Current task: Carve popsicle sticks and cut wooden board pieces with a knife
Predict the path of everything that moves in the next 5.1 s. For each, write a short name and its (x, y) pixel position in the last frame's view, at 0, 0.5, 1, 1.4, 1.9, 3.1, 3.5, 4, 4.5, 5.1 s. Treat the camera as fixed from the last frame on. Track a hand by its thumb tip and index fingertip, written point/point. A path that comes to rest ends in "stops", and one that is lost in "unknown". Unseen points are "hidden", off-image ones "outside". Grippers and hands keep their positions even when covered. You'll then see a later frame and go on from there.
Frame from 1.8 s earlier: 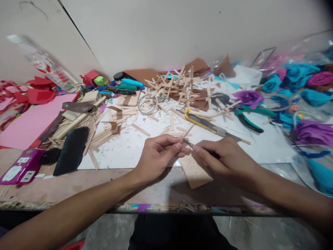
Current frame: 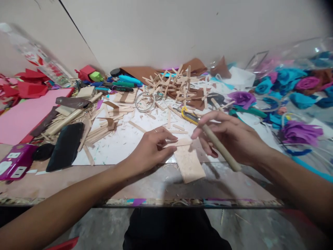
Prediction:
wooden-handled carving knife: (217, 144) (215, 131) (179, 125) (182, 128) (188, 131) (185, 137) (177, 142) (194, 125) (191, 121) (188, 129)
wooden popsicle stick: (180, 143) (175, 144) (170, 152) (170, 150) (174, 148) (174, 147) (171, 148) (176, 148) (184, 145) (178, 143)
left hand: (176, 148)/(178, 144) (167, 147)/(173, 149) (166, 154)/(162, 161) (166, 150)/(172, 154) (171, 148)/(177, 150) (172, 148)/(180, 147) (172, 148)/(177, 150) (173, 149)/(174, 149) (176, 150)/(174, 153) (172, 152)/(169, 156)
right hand: (205, 130)/(200, 124) (190, 121)/(181, 138) (193, 79)/(185, 131) (194, 87)/(190, 136) (193, 108)/(198, 139) (194, 106)/(197, 143) (166, 130)/(189, 152) (213, 87)/(201, 131) (192, 95)/(187, 108) (178, 116)/(190, 134)

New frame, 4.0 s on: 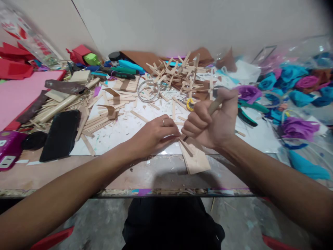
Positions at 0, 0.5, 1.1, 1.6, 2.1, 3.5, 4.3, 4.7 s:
wooden-handled carving knife: (207, 114) (200, 112) (199, 119) (196, 120) (193, 116) (180, 116) (178, 117) (177, 119)
wooden popsicle stick: (183, 138) (194, 134) (193, 131) (179, 118) (177, 109) (156, 101) (160, 105) (161, 107)
left hand: (180, 139)/(180, 140) (186, 139)/(183, 142) (187, 140)/(181, 144) (179, 129)/(173, 136) (176, 121)/(169, 131) (163, 107)/(157, 107) (163, 114)/(162, 112) (164, 118)/(164, 116)
right hand: (236, 71)/(214, 121) (203, 84)/(197, 97) (191, 104)/(198, 125) (199, 104)/(206, 127) (194, 99)/(209, 123) (178, 113)/(192, 127) (179, 113)/(191, 130) (176, 117)/(189, 133)

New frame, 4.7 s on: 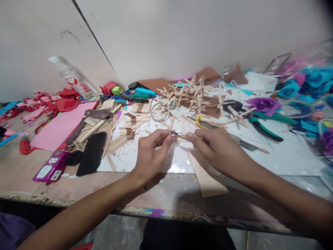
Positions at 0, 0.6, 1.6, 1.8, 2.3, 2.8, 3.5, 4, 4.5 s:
wooden-handled carving knife: (187, 138) (187, 134) (187, 137) (188, 135) (193, 136) (191, 134) (193, 127) (188, 133) (187, 137)
wooden popsicle stick: (171, 128) (170, 125) (170, 126) (170, 128) (175, 130) (173, 131) (172, 134) (180, 145) (181, 143)
left hand: (174, 138)/(175, 135) (175, 131)/(172, 130) (175, 134)/(171, 134) (175, 133)/(171, 133) (178, 136)/(174, 135) (176, 135)/(172, 133) (177, 134)/(172, 133) (186, 141)/(185, 141) (185, 143)/(184, 143)
right hand: (186, 136)/(200, 152) (184, 136)/(196, 147) (185, 138)/(197, 149) (184, 137)/(193, 147) (190, 137)/(203, 148) (188, 137)/(200, 146) (190, 130)/(205, 137) (182, 143)/(194, 142) (185, 144)/(185, 141)

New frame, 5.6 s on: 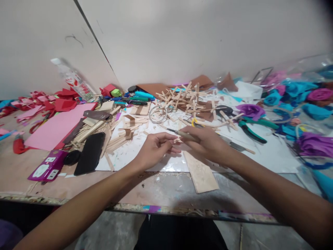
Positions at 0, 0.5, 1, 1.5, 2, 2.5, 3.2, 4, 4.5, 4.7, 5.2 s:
wooden-handled carving knife: (185, 135) (182, 139) (193, 122) (183, 135) (183, 136) (181, 135) (181, 136) (179, 138) (185, 134) (187, 132) (188, 132)
wooden popsicle stick: (177, 141) (177, 142) (180, 140) (168, 128) (172, 126) (171, 127) (175, 129) (173, 130) (164, 123) (169, 128) (178, 138)
left hand: (178, 141)/(179, 141) (178, 142)/(179, 137) (176, 136)/(174, 132) (167, 128)/(167, 128) (170, 132)/(168, 126) (173, 134)/(170, 130) (177, 138)/(168, 124) (168, 138)/(168, 131) (164, 130)/(161, 127) (173, 135)/(166, 133) (183, 143)/(177, 143)
right hand: (185, 140)/(181, 140) (186, 143)/(183, 139) (187, 127)/(195, 134) (182, 135)/(189, 144) (183, 136)/(187, 146) (181, 136)/(191, 143) (180, 137)/(185, 144) (180, 138)/(185, 148) (180, 134)/(189, 144) (180, 135)/(186, 143) (181, 137)/(181, 141)

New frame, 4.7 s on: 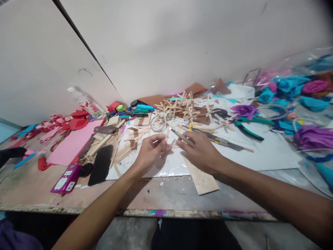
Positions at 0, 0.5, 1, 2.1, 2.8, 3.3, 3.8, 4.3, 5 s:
wooden popsicle stick: (168, 135) (176, 144) (175, 146) (168, 145) (173, 146) (174, 147) (172, 143) (175, 145) (175, 146)
left hand: (171, 142)/(166, 141) (181, 148)/(176, 149) (177, 148)/(175, 151) (175, 148)/(174, 148) (174, 148)/(175, 145) (176, 148)/(173, 149) (169, 142)/(168, 145) (174, 146)/(173, 147) (174, 148)/(172, 148)
right hand: (178, 141)/(185, 148) (179, 143)/(180, 146) (181, 141)/(186, 145) (178, 146)/(191, 150) (177, 147)/(189, 149) (178, 147)/(188, 148) (181, 143)/(189, 144) (180, 144)/(190, 145) (179, 145)/(190, 147)

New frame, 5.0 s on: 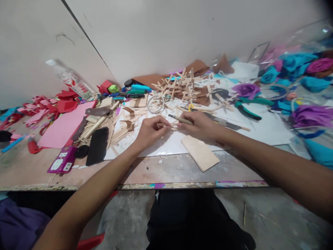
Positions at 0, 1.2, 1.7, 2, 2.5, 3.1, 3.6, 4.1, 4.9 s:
wooden-handled carving knife: (182, 119) (182, 116) (179, 123) (178, 122) (176, 124) stops
wooden popsicle stick: (173, 126) (164, 113) stops
left hand: (171, 128)/(170, 128) (166, 116)/(163, 114) (168, 118)/(166, 119) (167, 119)/(166, 119) (169, 119)/(167, 119) (169, 118)/(166, 119) (168, 118)/(166, 120) (168, 119)/(165, 119) (170, 121)/(167, 122)
right hand: (177, 125)/(187, 127) (178, 117)/(177, 118) (177, 123)/(177, 128) (177, 123)/(176, 126) (176, 124)/(179, 129) (175, 124)/(179, 129) (176, 124)/(179, 129) (175, 125)/(178, 132) (176, 125)/(178, 132)

